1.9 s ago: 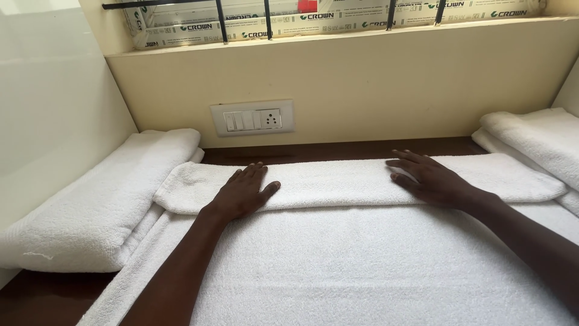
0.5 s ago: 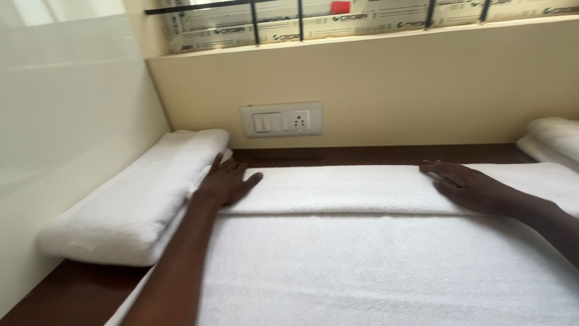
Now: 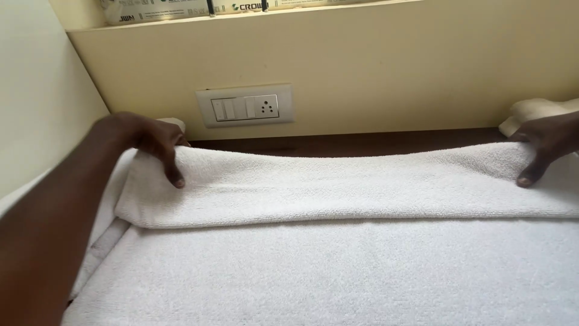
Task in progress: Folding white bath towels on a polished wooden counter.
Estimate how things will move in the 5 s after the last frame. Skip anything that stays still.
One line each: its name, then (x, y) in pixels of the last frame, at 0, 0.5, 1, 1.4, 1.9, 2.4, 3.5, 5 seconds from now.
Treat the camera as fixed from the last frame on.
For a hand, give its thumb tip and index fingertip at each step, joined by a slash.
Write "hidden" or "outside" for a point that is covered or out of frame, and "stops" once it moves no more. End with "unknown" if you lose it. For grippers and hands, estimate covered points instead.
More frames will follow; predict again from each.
large white bath towel: (339, 240) (331, 193) (347, 217) (353, 216) (355, 269) (359, 268) (335, 216) (340, 213)
left hand: (194, 170)/(194, 144) (171, 122)/(159, 104) (200, 164)/(207, 132) (190, 155)/(182, 135) (119, 247)/(150, 224) (222, 195)/(208, 191) (237, 146)/(226, 137) (258, 170)/(250, 153)
right hand: (515, 180)/(508, 160) (514, 126)/(517, 106) (482, 153)/(476, 124) (505, 139)/(514, 118) (565, 242)/(572, 215) (489, 178)/(491, 168) (423, 143)/(433, 131) unknown

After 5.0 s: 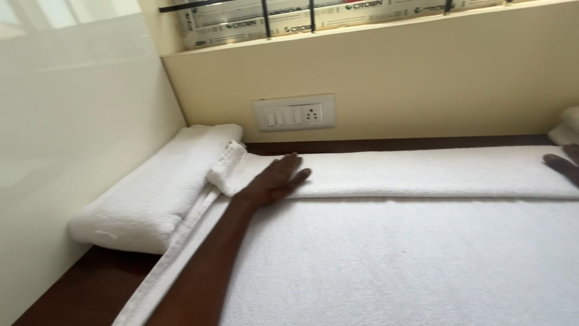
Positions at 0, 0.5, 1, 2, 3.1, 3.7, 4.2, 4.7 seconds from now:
large white bath towel: (398, 226) (398, 226) (392, 224) (385, 233) (369, 226) (382, 202) (381, 220) (372, 225)
left hand: (305, 175)/(295, 157) (237, 159)/(229, 142) (223, 134)/(207, 123) (276, 170)/(263, 157) (235, 172)/(248, 142) (247, 147)/(238, 132) (224, 162)/(235, 151) (213, 180)/(234, 166)

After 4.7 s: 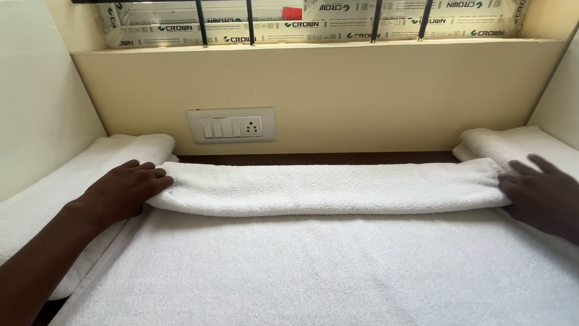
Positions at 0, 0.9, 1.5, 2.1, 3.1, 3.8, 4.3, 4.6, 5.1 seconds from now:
large white bath towel: (326, 235) (338, 244) stops
left hand: (145, 197)/(173, 179) (269, 179)/(256, 163) (221, 179)/(207, 165) (234, 179)/(214, 166) (319, 247)/(304, 210) (298, 298)/(270, 256) (160, 316)/(139, 280) (165, 320)/(142, 283) (236, 275)/(229, 224)
right hand: (503, 210)/(507, 190) (383, 179)/(387, 162) (453, 171)/(459, 158) (416, 178)/(421, 160) (346, 262)/(357, 210) (361, 317)/(373, 261) (528, 292)/(541, 254) (546, 291)/(565, 256) (499, 269)/(501, 240)

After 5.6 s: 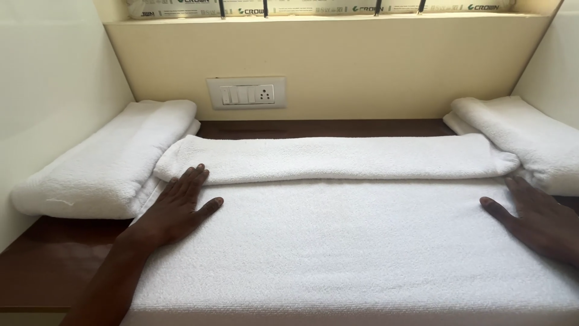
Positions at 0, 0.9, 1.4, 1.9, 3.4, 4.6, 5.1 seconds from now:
large white bath towel: (339, 216) (318, 188) (324, 158) (324, 164) (322, 193) stops
left hand: (218, 203)/(204, 170) (201, 153)/(214, 128) (215, 116)/(210, 95) (189, 123)/(203, 99) (228, 133)/(214, 124) (283, 140)/(274, 128) (219, 131)/(196, 123)
right hand: (486, 205)/(513, 182) (456, 172)/(442, 159) (439, 117)/(446, 98) (486, 135)/(488, 120) (426, 134)/(427, 128) (399, 127)/(404, 123) (374, 143)/(379, 127)

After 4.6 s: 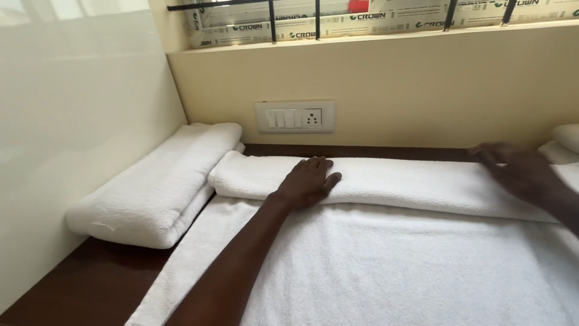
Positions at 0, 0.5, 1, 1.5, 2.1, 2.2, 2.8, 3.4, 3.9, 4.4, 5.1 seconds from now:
left hand: (336, 172)/(326, 158) (269, 161)/(247, 152) (291, 158)/(270, 148) (314, 175)/(301, 160) (331, 165)/(318, 153) (353, 172)/(338, 158) (358, 263)/(348, 214) (234, 302)/(239, 250) (305, 293)/(284, 239) (308, 307)/(291, 258) (240, 319)/(249, 264)
right hand: (475, 160)/(480, 155) (443, 178)/(448, 158) (431, 173)/(443, 149) (435, 185)/(440, 161) (407, 169)/(414, 152) (380, 173)/(388, 158) (404, 253)/(422, 213) outside outside/(479, 271) outside/(524, 295) outside

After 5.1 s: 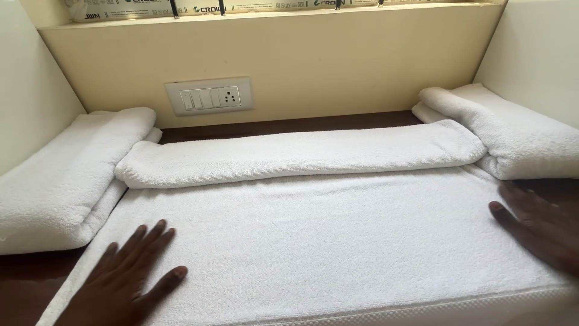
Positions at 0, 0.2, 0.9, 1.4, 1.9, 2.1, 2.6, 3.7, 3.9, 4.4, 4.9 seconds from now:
large white bath towel: (308, 216) (308, 216) (308, 216) (308, 216) (308, 216) (308, 216) (308, 216) (291, 178) (294, 163) (292, 167) (301, 198)
left hand: (178, 289)/(181, 236) (152, 307)/(168, 264) (174, 295)/(174, 236) (324, 225)/(315, 191) (172, 222)/(164, 194) (164, 227)/(148, 196) (167, 224)/(140, 192) (176, 136)/(173, 113) (177, 131)/(171, 110) (143, 140)/(142, 112) (125, 191)/(139, 159)
right hand: (498, 223)/(501, 195) (521, 201)/(524, 203) (488, 200)/(510, 190) (354, 220)/(362, 184) (463, 205)/(477, 177) (464, 205)/(479, 178) (470, 207)/(479, 180) (410, 131)/(402, 112) (400, 115)/(407, 96) (429, 116)/(428, 99) (459, 154)/(448, 148)

